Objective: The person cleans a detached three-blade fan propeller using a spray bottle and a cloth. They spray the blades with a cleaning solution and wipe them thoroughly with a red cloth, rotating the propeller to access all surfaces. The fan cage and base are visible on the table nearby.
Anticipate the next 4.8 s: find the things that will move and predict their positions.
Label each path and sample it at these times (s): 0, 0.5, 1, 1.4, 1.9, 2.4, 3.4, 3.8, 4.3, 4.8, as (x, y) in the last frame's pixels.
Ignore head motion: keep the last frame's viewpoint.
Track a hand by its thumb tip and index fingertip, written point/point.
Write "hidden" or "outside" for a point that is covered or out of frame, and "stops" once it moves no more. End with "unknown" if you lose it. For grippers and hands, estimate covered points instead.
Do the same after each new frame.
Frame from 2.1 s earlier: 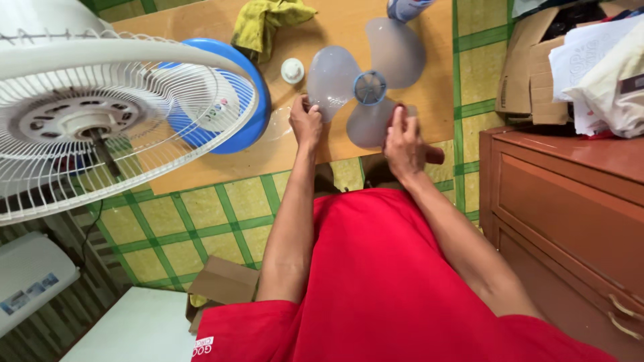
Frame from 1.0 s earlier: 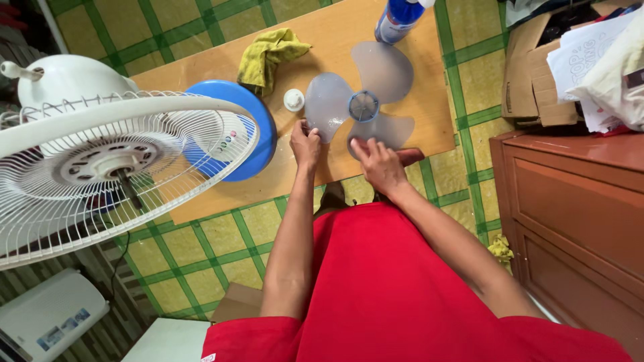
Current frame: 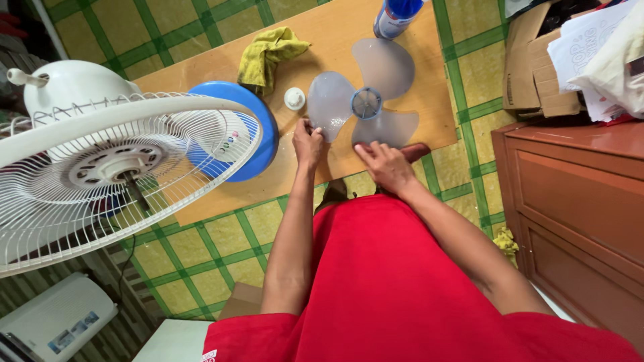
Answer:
translucent three-blade fan propeller: (366, 104) (368, 104) (377, 112) (394, 111) (381, 112) (385, 115) (380, 123) (385, 123) (385, 125) (374, 123)
dark red cloth: (413, 153) (422, 157) (401, 164) (357, 131) (343, 136) (350, 155) (342, 144) (356, 157) (351, 159) (342, 164)
left hand: (319, 129)/(313, 126) (319, 131)/(313, 127) (331, 139)/(328, 140) (327, 131)/(335, 129) (305, 126)/(335, 109) (308, 136)/(332, 110) (310, 151)/(334, 115) (313, 152)/(336, 119) (309, 153)/(336, 121) (304, 155)/(330, 151)
right hand: (372, 157)/(364, 140) (384, 148)/(389, 125) (358, 154)/(355, 142) (355, 139)/(371, 109) (341, 127)/(345, 102) (339, 117)/(340, 98) (337, 126)/(338, 107) (332, 109)/(337, 92) (335, 116)/(336, 92) (333, 131)/(332, 112)

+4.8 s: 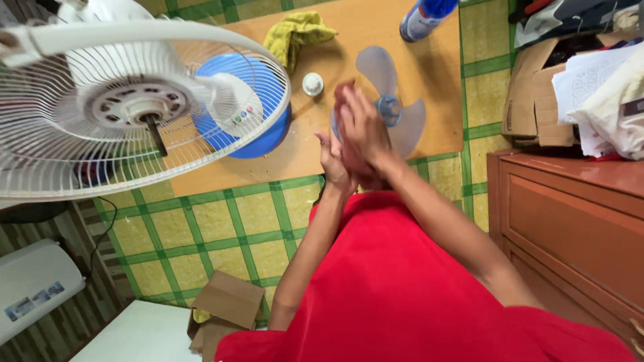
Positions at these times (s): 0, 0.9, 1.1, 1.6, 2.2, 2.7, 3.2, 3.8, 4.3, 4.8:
translucent three-blade fan propeller: (388, 110) (400, 118) (406, 113) (400, 115) (399, 118) (406, 158) (409, 155) (408, 154) (395, 145) (392, 155)
dark red cloth: (350, 146) (430, 169) (410, 137) (350, 90) (433, 170) (445, 107) (446, 132) (433, 106) (429, 98) (439, 127)
left hand: (314, 131)/(339, 133) (334, 123)/(336, 108) (342, 124)/(346, 107) (326, 128)/(336, 111) (324, 126)/(338, 116) (346, 124)/(360, 129) (377, 145)/(361, 121) (423, 164)/(401, 133) (410, 155)/(389, 132) (405, 161)/(385, 138)
right hand: (347, 111)/(349, 92) (437, 164)/(435, 146) (412, 154)/(413, 133) (349, 120)/(348, 94) (445, 159)/(440, 144) (414, 123)/(432, 92) (439, 87)/(454, 81) (411, 111)/(440, 80) (407, 129)/(433, 89) (436, 74)/(420, 73)

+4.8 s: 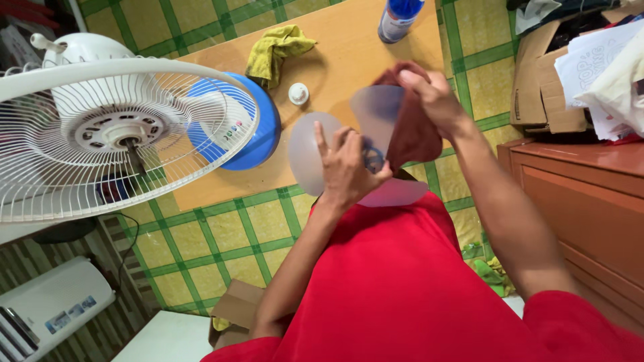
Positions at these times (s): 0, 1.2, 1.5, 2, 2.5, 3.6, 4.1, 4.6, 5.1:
translucent three-blade fan propeller: (371, 157) (390, 155) (387, 153) (381, 145) (389, 148) (381, 145) (358, 137) (355, 127) (354, 116)
dark red cloth: (415, 126) (455, 140) (428, 142) (433, 110) (429, 128) (424, 118) (444, 77) (392, 147) (403, 147)
left hand: (386, 162)/(363, 141) (403, 166)/(391, 126) (400, 163)/(381, 136) (396, 154)/(373, 127) (402, 158)/(384, 121) (389, 160)/(361, 90) (375, 146)/(360, 103) (358, 125)/(329, 95) (355, 116)/(324, 92)
right hand: (404, 74)/(391, 74) (440, 123)/(423, 99) (443, 97)/(442, 93) (411, 110)/(444, 70) (361, 102)/(368, 79) (425, 70)/(425, 87) (405, 99)/(415, 82) (389, 143)/(381, 142) (384, 152)/(388, 148)

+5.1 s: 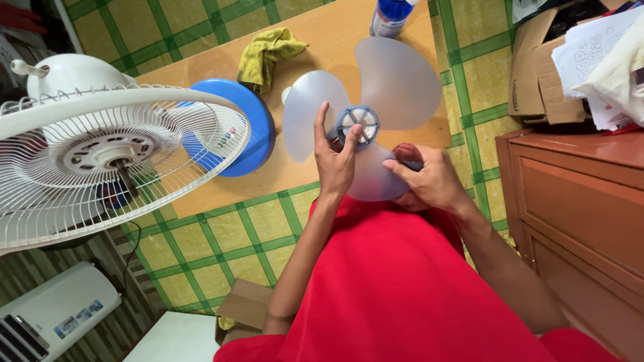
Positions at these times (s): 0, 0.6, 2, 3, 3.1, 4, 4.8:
translucent three-blade fan propeller: (357, 126) (358, 111) (345, 110) (352, 118) (346, 116) (353, 117) (386, 148)
dark red cloth: (408, 156) (416, 132) (408, 123) (431, 153) (435, 145) (462, 96) (424, 99)
left hand: (358, 126)/(326, 101) (351, 122)/(336, 100) (341, 123)/(326, 105) (346, 125)/(331, 107) (343, 124)/(325, 108) (379, 124)/(337, 98) (385, 173)/(391, 124)
right hand: (389, 161)/(393, 157) (375, 183)/(368, 166) (378, 189)/(368, 180) (455, 121)/(444, 116) (454, 119)/(436, 110) (481, 108)/(473, 75) (430, 77)/(425, 93)

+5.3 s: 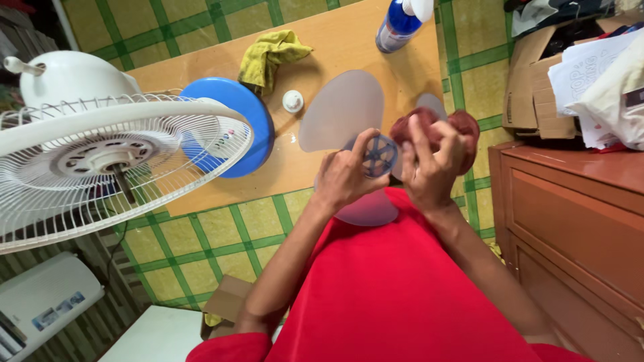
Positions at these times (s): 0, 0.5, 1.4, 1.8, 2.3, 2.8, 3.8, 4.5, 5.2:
translucent three-blade fan propeller: (377, 156) (365, 152) (386, 155) (405, 160) (406, 162) (402, 167) (399, 156) (395, 157) (393, 168)
dark red cloth: (433, 133) (404, 156) (443, 101) (399, 92) (405, 103) (413, 149) (414, 186) (428, 151) (432, 115)
left hand: (384, 175)/(373, 129) (389, 163)/(356, 131) (397, 175)/(378, 134) (410, 180)/(402, 145) (414, 183)/(402, 154) (414, 180)/(387, 147) (408, 167)/(390, 132) (410, 175)/(379, 130) (409, 180)/(390, 143)
right hand: (405, 141)/(413, 116) (397, 166)/(399, 148) (430, 105)/(429, 92) (399, 93)/(395, 83) (359, 131)/(354, 119) (415, 143)/(412, 139) (415, 183)/(412, 172) (433, 152)/(437, 141) (432, 117)/(432, 108)

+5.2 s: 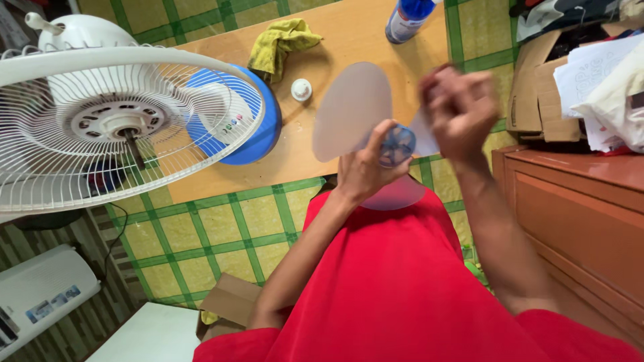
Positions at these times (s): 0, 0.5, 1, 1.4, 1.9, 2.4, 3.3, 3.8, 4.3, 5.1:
translucent three-blade fan propeller: (395, 145) (403, 140) (393, 141) (379, 137) (357, 133) (356, 134) (359, 137) (362, 140) (369, 145) (384, 142)
dark red cloth: (435, 90) (426, 100) (442, 92) (429, 96) (422, 103) (423, 102) (414, 118) (426, 90) (411, 112) (424, 130)
left hand: (411, 158)/(394, 118) (412, 156)/(400, 116) (407, 154)/(387, 115) (400, 149)/(370, 114) (378, 141)/(346, 116) (378, 143)/(345, 118) (381, 144)/(347, 119) (382, 149)/(348, 121) (389, 156)/(360, 122) (401, 154)/(376, 117)
right hand: (435, 93)/(436, 83) (435, 95)/(439, 83) (438, 89)/(444, 80) (435, 101)/(438, 88) (415, 114)/(414, 108) (404, 119)/(405, 112) (411, 119)/(412, 111) (405, 103)/(404, 95) (395, 95)/(391, 86) (424, 99)/(426, 87)

